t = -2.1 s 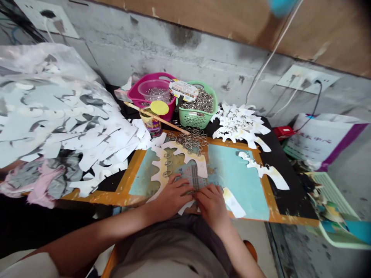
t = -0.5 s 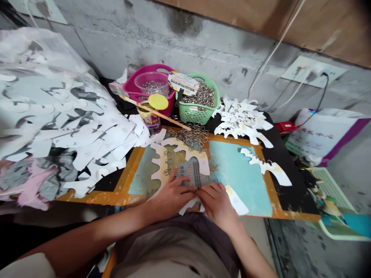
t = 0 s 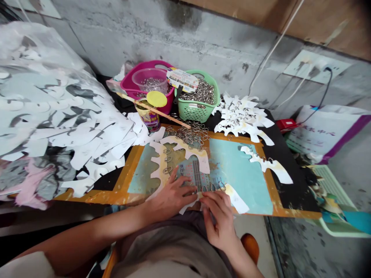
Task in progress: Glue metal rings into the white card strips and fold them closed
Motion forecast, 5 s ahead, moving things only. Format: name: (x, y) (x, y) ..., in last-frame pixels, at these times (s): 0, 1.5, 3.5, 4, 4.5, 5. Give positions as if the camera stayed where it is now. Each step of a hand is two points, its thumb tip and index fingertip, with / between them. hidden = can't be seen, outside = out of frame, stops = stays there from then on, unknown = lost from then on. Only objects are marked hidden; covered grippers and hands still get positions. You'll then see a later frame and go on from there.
white notched card strip with rings: (213, 194) (212, 196) (206, 208) (217, 220) (212, 193) (199, 186)
left hand: (192, 200)/(198, 198) (189, 208)/(194, 202) (194, 198)/(200, 209) (214, 230)/(206, 235) (201, 182)/(194, 191) (187, 175)/(179, 154)
right hand: (207, 209)/(200, 201) (199, 209)/(194, 206) (215, 207)/(213, 215) (222, 206)/(217, 224) (221, 187)/(213, 181) (238, 145)/(235, 146)

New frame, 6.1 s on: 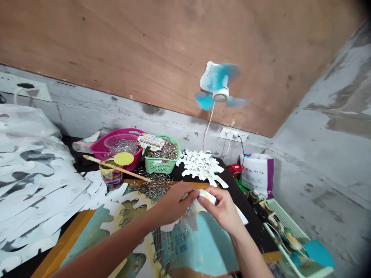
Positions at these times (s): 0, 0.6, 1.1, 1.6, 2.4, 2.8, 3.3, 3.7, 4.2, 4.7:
white notched card strip with rings: (204, 198) (195, 219) (198, 211) (195, 213) (184, 223) (190, 227) (187, 222) (184, 225) (184, 220) (181, 211)
left hand: (198, 191)/(192, 203) (197, 203)/(189, 217) (180, 202)/(182, 207) (194, 209)/(189, 228) (192, 216)/(191, 223) (180, 215)/(190, 223) (195, 221)/(182, 229) (191, 225)/(185, 232) (192, 221)/(178, 226) (186, 219)/(179, 230)
right hand: (199, 198)/(202, 204) (207, 212)/(201, 214) (212, 205)/(209, 206) (246, 219)/(219, 205) (204, 230)/(199, 235) (206, 212)/(203, 232) (205, 224)/(201, 233) (203, 229)/(197, 228) (214, 205)/(195, 209) (190, 209)/(188, 220)

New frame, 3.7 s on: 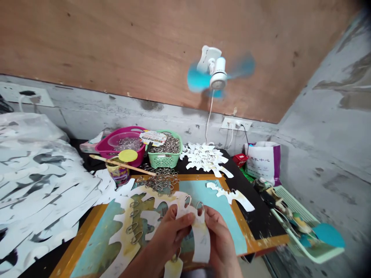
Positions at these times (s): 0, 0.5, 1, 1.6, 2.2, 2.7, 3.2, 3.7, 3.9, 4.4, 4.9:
white notched card strip with rings: (188, 213) (188, 208) (184, 199) (183, 206) (177, 205) (181, 201) (181, 205) (177, 203) (177, 210) (179, 215) (204, 188)
left hand: (194, 213)/(190, 219) (196, 209)/(184, 215) (190, 208)/(184, 218) (191, 211)/(184, 225) (191, 215)/(183, 223) unknown
right hand: (206, 216)/(201, 215) (217, 193)/(199, 198) (193, 198)/(193, 209) (189, 200)/(186, 206) (183, 201)/(181, 201) (191, 208)/(188, 196) (197, 196)/(188, 191) (184, 196)/(184, 206) (182, 200)/(185, 212) (187, 203)/(185, 221) (215, 179)/(213, 184)

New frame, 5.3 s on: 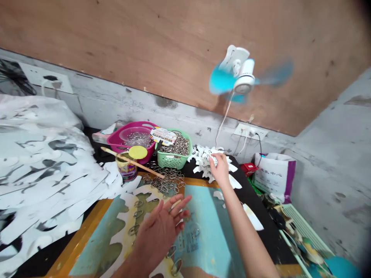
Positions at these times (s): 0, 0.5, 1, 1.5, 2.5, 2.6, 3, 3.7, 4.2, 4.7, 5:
white notched card strip with rings: (210, 162) (217, 175) hidden hidden hidden hidden hidden hidden hidden hidden hidden
white notched card strip with rings: (245, 210) (245, 210) (245, 210) (245, 210) (236, 213) (233, 227) (223, 231) (222, 230) stops
left hand: (165, 200)/(181, 197) (166, 232)/(191, 222) (198, 260)/(198, 254) (168, 265)/outside (215, 192)/(219, 193) (207, 199)/(210, 200) (203, 225)/(217, 221) (207, 233)/(219, 228) (205, 233)/(220, 223) (208, 229)/(222, 220) (208, 236)/(219, 229)
right hand: (210, 158)/(209, 157) (201, 220)/(198, 226) (201, 239)/(192, 227) (205, 277)/(183, 267) (252, 220)/(250, 211) (248, 235)/(243, 231) (233, 237)/(230, 228) (222, 241)/(219, 232) (221, 241)/(220, 226) (224, 243)/(227, 224) (224, 239)/(224, 224)

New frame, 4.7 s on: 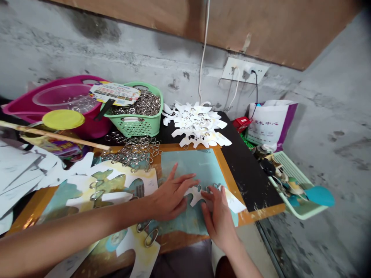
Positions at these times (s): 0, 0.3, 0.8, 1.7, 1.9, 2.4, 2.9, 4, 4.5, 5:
white notched card strip with rings: (200, 193) (201, 194) (204, 196) (190, 205) (185, 208) hidden outside outside (182, 203) (193, 151)
left hand: (184, 197)/(200, 186) (186, 203)/(198, 194) (189, 208)/(198, 199) (187, 204)/(184, 180) (190, 208)/(181, 207) outside (135, 263)/(153, 245) (133, 262)/(144, 250) outside/(164, 257) (118, 252)/(117, 249)
right hand: (205, 206)/(207, 188) (205, 202)/(205, 188) (203, 206)/(197, 197) (201, 200)/(202, 201) (196, 208)/(197, 204) outside (137, 273)/(150, 232) (148, 274)/(153, 268) (184, 179)/(189, 187) (188, 151)/(190, 145)

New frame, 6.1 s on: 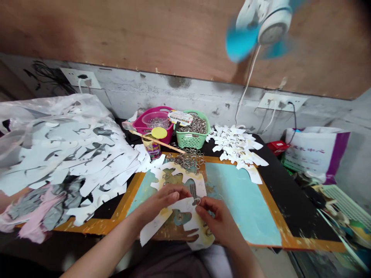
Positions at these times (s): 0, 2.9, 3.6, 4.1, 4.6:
white notched card strip with rings: (193, 214) (205, 236) (230, 223) (199, 221) (196, 219)
right hand: (195, 207)/(200, 218) (205, 216)/(201, 236) (221, 204)/(223, 227) (230, 200)/(225, 196) (227, 208)/(220, 207)

